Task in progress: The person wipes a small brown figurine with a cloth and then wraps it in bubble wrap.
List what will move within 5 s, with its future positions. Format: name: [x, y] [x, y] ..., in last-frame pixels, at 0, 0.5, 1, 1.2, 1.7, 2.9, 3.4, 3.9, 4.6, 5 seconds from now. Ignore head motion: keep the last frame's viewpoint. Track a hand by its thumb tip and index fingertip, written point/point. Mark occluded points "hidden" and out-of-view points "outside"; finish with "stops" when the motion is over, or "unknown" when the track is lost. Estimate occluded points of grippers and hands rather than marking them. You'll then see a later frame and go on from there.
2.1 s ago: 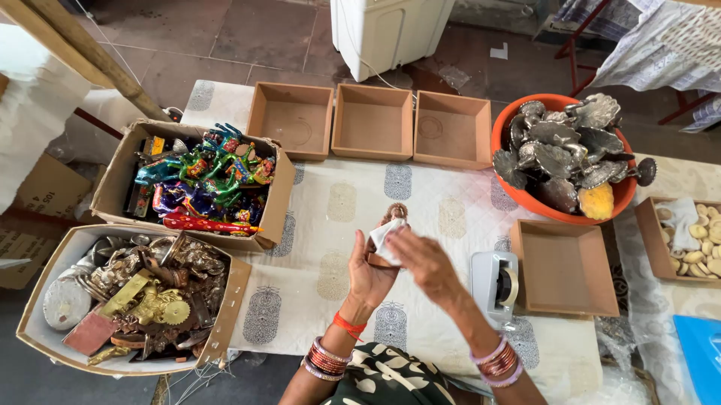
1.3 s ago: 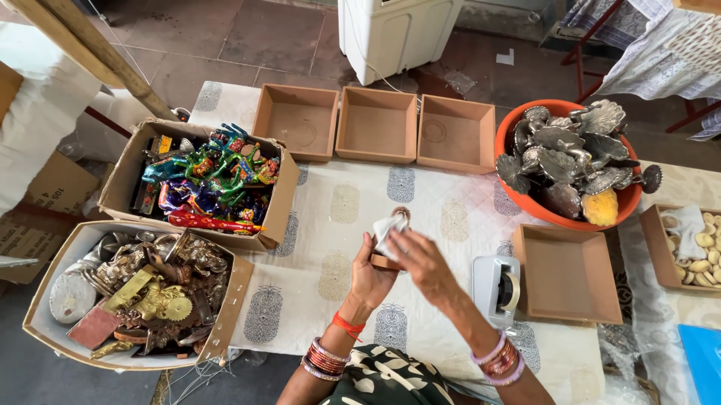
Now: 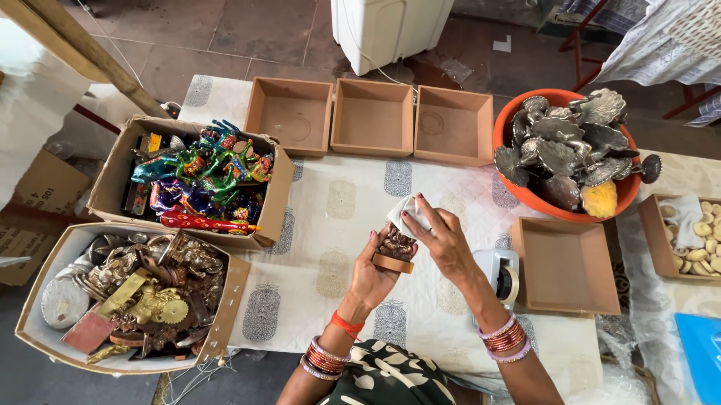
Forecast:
small copper-brown figurine: [398, 241] [399, 234] [395, 227] [376, 224] [378, 226] [372, 228] [364, 241] [376, 239] [390, 258] [387, 243]
white wiping cloth: [406, 215] [390, 229] [382, 249] [398, 241] [406, 239] [397, 246] [376, 269] [371, 274] [391, 239] [381, 262]
left hand: [370, 232]/[396, 223] [369, 228]/[396, 221] [364, 229]/[387, 207] [351, 229]/[372, 206] [355, 231]/[382, 212] [385, 242]/[383, 231] [366, 237]/[375, 226] [360, 232]/[379, 216] [369, 240]/[406, 246] [366, 232]/[400, 222]
right hand: [427, 231]/[404, 214] [408, 247]/[386, 231] [388, 276]/[374, 254] [414, 268]/[397, 244] [422, 270]/[410, 237] [414, 278]/[400, 252] [392, 290]/[375, 269] [386, 298]/[370, 276] [404, 249]/[395, 230] [400, 277]/[382, 263]

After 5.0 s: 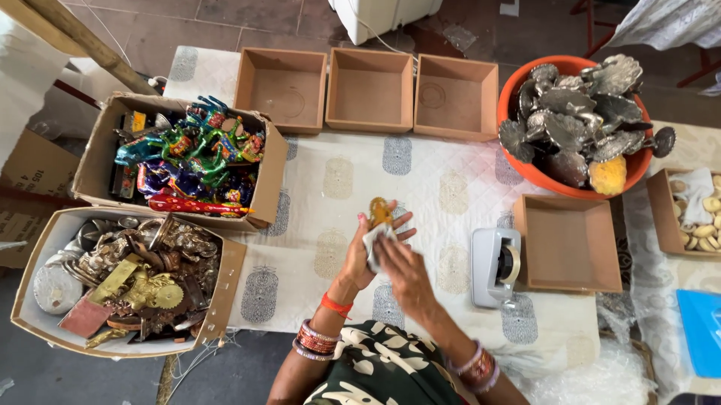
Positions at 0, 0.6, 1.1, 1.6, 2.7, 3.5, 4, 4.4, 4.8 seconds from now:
small copper-brown figurine: [382, 225] [382, 228] [376, 222] [370, 225] [363, 221] [380, 241] [375, 230] [371, 228] [380, 240]
white wiping cloth: [376, 244] [378, 238] [370, 246] [364, 253] [361, 250] [378, 220] [373, 234] [354, 264] [379, 234]
left hand: [360, 214]/[395, 203] [364, 215]/[399, 206] [358, 211]/[391, 202] [350, 212]/[385, 203] [344, 210]/[380, 200] [370, 222]/[397, 218] [359, 214]/[394, 207] [356, 218]/[385, 209] [374, 229]/[389, 227]
right hand: [396, 258]/[378, 245] [397, 250]/[380, 234] [383, 258]/[371, 246] [382, 271]/[364, 253] [379, 266]/[364, 246] [385, 235]/[381, 212] [393, 247]/[377, 227] [377, 274]/[361, 260] [402, 249]/[380, 234]

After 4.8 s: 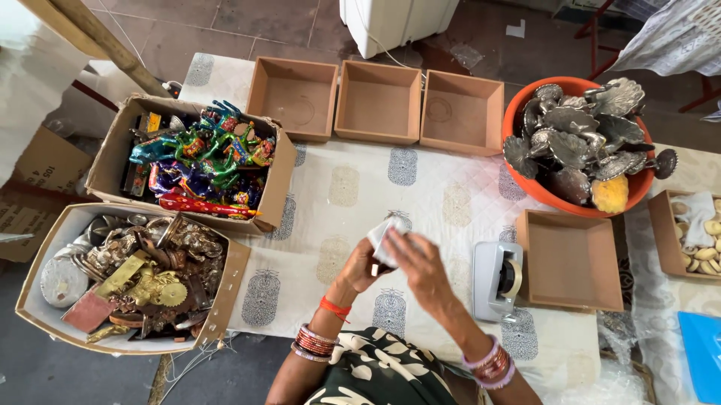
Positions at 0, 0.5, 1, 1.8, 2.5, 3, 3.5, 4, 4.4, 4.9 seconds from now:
small copper-brown figurine: [385, 245] [375, 235] [382, 236] [382, 235] [387, 238] [398, 260] [394, 258] [391, 254] [380, 243] [383, 245]
white wiping cloth: [385, 239] [385, 245] [388, 250] [379, 256] [402, 245] [399, 227] [397, 229] [397, 235] [392, 252] [387, 258]
left hand: [380, 234]/[395, 233] [375, 226]/[384, 220] [368, 224]/[391, 216] [369, 226]/[391, 215] [366, 224]/[397, 217] [375, 233]/[411, 242] [369, 230]/[405, 242] [366, 224]/[404, 231] [352, 221]/[390, 229] [356, 223]/[396, 231]
right hand: [406, 255]/[386, 239] [411, 257]/[390, 243] [406, 262]/[392, 250] [394, 267]/[379, 263] [422, 257]/[407, 245] [424, 241]/[407, 223] [418, 243]/[399, 229] [400, 266]/[396, 237] [412, 270]/[390, 262] [398, 280]/[384, 264]

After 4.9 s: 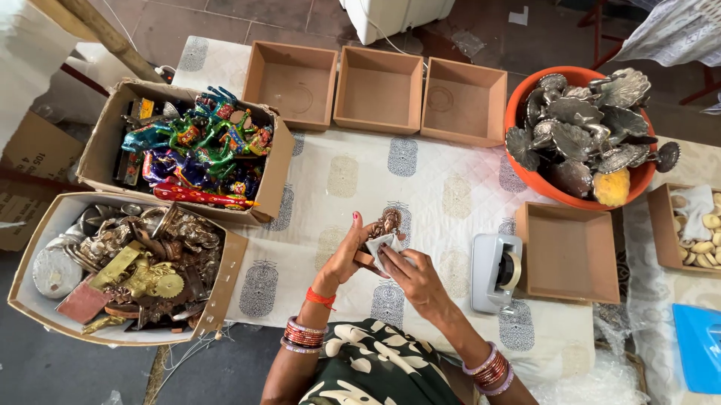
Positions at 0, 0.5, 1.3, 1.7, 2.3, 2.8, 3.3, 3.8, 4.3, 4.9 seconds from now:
small copper-brown figurine: [381, 237] [387, 235] [391, 251] [399, 246] [400, 243] [377, 242] [381, 243] [380, 240] [381, 239] [388, 254]
white wiping cloth: [384, 250] [380, 248] [393, 223] [400, 240] [408, 248] [394, 251] [398, 249] [395, 241] [393, 245] [388, 225]
left hand: [353, 215]/[394, 223] [360, 217]/[398, 226] [367, 225]/[403, 234] [378, 230]/[402, 225] [375, 226]/[409, 227] [353, 224]/[390, 223] [357, 226]/[393, 224] [356, 227]/[392, 221] [359, 225]/[394, 220] [365, 227]/[403, 239]
right hand: [396, 272]/[381, 256] [392, 272]/[376, 256] [411, 237]/[394, 218] [416, 257]/[398, 242] [431, 264]/[412, 246] [408, 271]/[396, 253] [412, 265]/[401, 252] [406, 255]/[395, 249] [404, 255]/[393, 252] [401, 251]/[388, 232]

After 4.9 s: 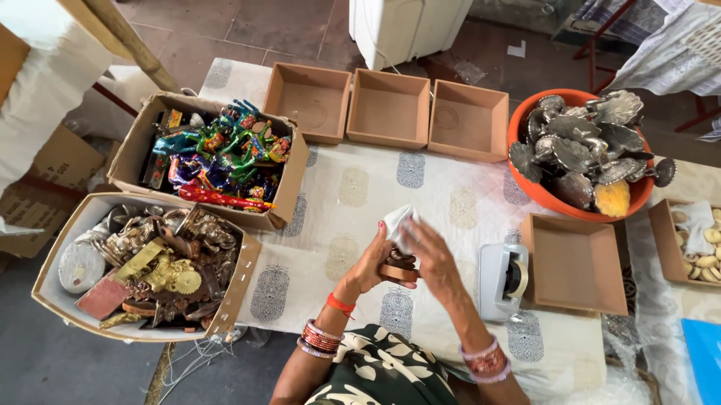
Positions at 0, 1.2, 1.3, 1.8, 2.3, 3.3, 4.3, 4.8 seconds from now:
small copper-brown figurine: [399, 253] [392, 244] [395, 243] [398, 248] [395, 246] [400, 247] [395, 239] [395, 239]
white wiping cloth: [399, 224] [391, 246] [400, 236] [397, 240] [392, 245] [397, 243] stops
left hand: [378, 224]/[413, 241] [369, 219]/[406, 233] [375, 220]/[406, 230] [381, 224]/[408, 230] [375, 224]/[402, 233] [374, 222]/[408, 238] [367, 217]/[402, 228] [369, 219]/[403, 231]
right hand: [411, 250]/[399, 230] [415, 269]/[394, 254] [422, 257]/[403, 241] [410, 261]/[394, 248] [410, 268]/[389, 254] [413, 274]/[395, 256] stops

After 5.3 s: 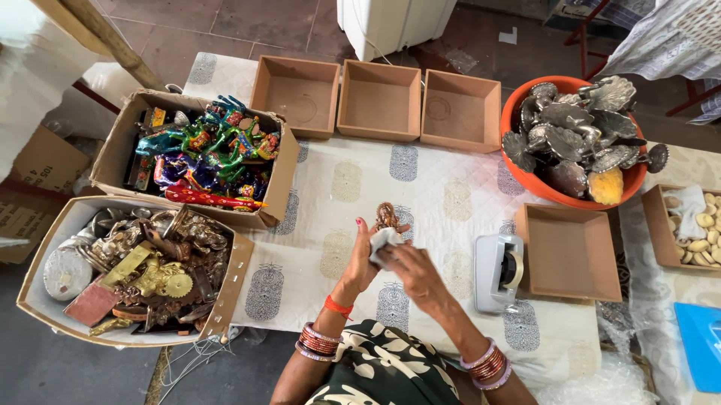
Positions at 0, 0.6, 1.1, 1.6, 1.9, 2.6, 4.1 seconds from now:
small copper-brown figurine: [385, 230] [390, 233] [390, 234] [392, 233] [392, 229] [376, 221] [370, 227]
white wiping cloth: [383, 244] [403, 241] [402, 244] [404, 241] [393, 245] [392, 236] [394, 246]
left hand: [357, 220]/[399, 222] [363, 222]/[404, 221] [366, 224]/[404, 222] [367, 224]/[401, 217] [366, 224]/[399, 217] [350, 219]/[386, 205] [330, 219]/[373, 208]
right hand: [396, 265]/[380, 256] [415, 245]/[406, 242] [418, 252]/[407, 244] [420, 246]/[409, 242] [405, 252]/[390, 256] [406, 262]/[391, 241] [414, 270]/[397, 249]

